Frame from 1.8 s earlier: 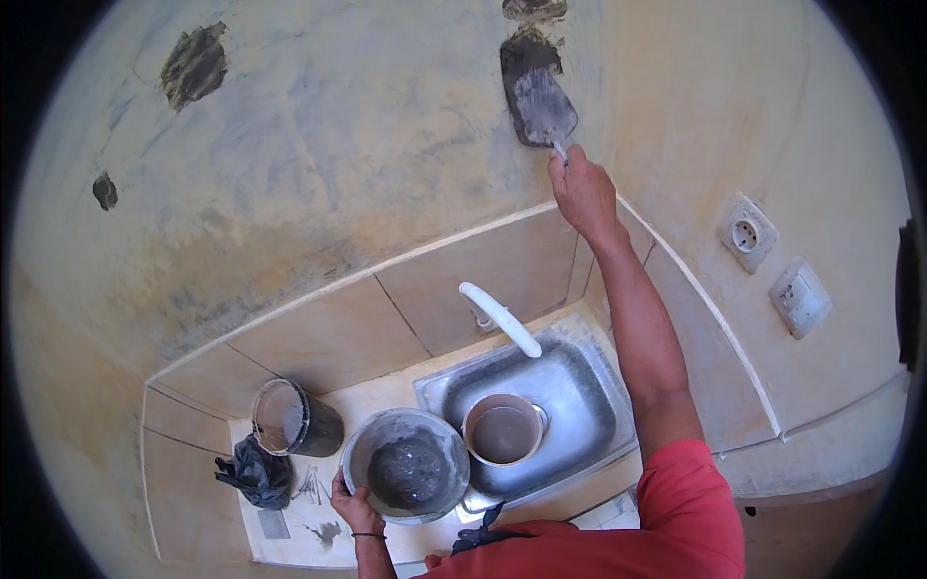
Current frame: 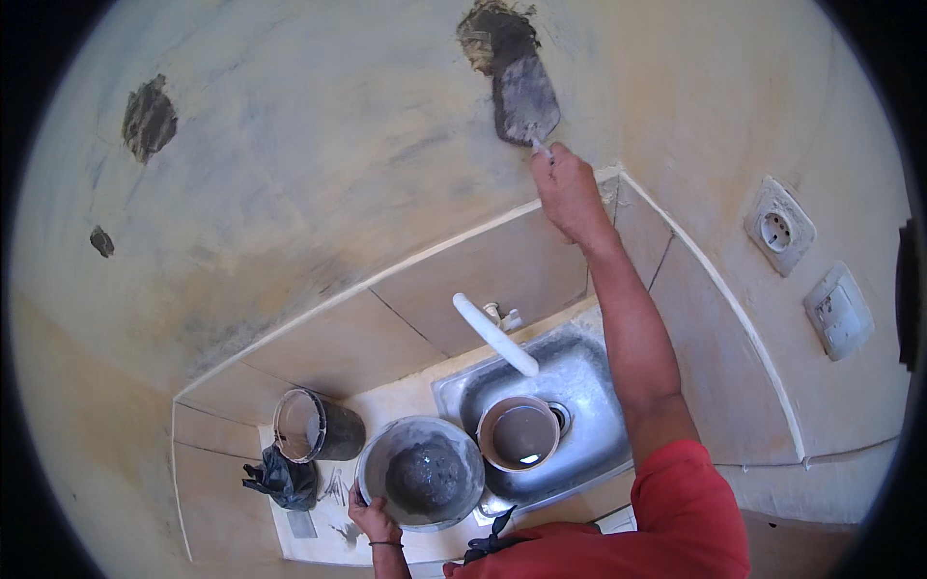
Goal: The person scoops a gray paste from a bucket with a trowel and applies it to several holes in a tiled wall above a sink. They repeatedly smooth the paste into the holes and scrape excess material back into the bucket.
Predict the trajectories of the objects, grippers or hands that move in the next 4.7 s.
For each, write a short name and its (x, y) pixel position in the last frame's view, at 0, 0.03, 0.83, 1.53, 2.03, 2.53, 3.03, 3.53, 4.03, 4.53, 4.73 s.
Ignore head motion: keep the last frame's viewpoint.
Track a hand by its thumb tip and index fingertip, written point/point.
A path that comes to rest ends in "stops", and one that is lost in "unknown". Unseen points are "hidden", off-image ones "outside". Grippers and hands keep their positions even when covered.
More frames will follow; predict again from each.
metal trowel: (527, 104) (526, 109) (541, 130) (535, 100) (545, 70) (663, 216) (508, 468) (565, 461) (555, 472) (495, 458) (503, 458)
right hand: (543, 152)/(551, 168) (539, 161)/(548, 176) (561, 180)/(565, 197) (545, 153)/(555, 166) (566, 123)/(580, 136) (636, 298)/(634, 308) (537, 484)/(554, 477) (579, 489)/(595, 485) (573, 498)/(591, 492) (525, 491)/(528, 473) (538, 488)/(540, 470)

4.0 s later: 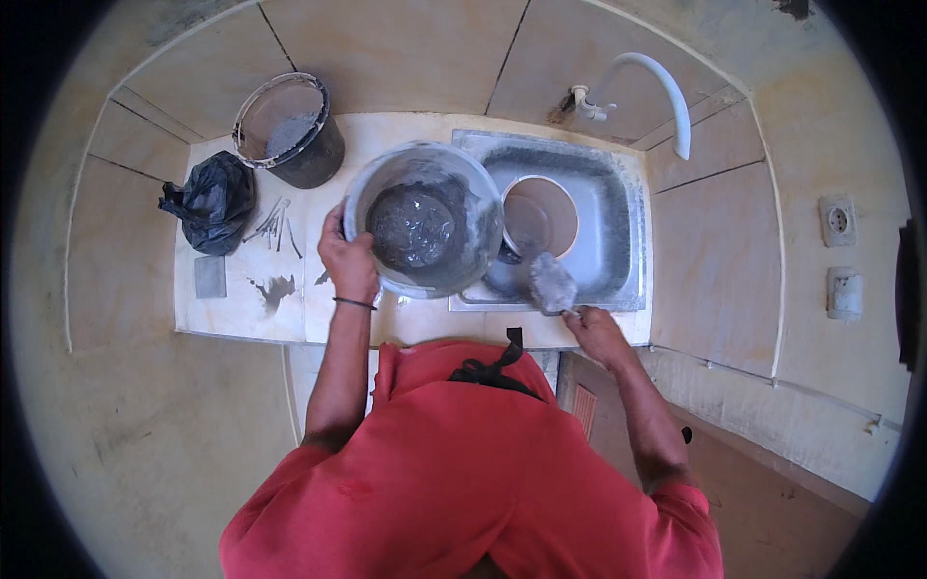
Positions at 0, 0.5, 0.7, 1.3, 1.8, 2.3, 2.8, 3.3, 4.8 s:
metal trowel: (550, 282) (489, 242) (491, 247) (467, 254) (558, 253) (508, 266) (550, 286) (542, 243) (616, 195)
gray bucket of paste: (423, 219) (404, 219) (403, 218) (404, 227) (390, 223) (359, 190) (398, 191) (399, 192) (417, 225)
left hand: (365, 238)/(350, 203) (346, 235)/(331, 199) (343, 234)/(326, 200) (347, 249)/(328, 213) (338, 255)/(316, 223) (305, 248)/(283, 213) (331, 238)/(296, 193) (340, 247)/(305, 201) (361, 260)/(339, 218)
right hand: (564, 317)/(573, 320) (508, 291)/(517, 273) (517, 294)/(525, 276) (504, 309)/(510, 307) (563, 307)/(571, 300) (518, 305)/(534, 300) (590, 328)/(599, 305) (583, 289)/(593, 266) (640, 254)/(665, 241)

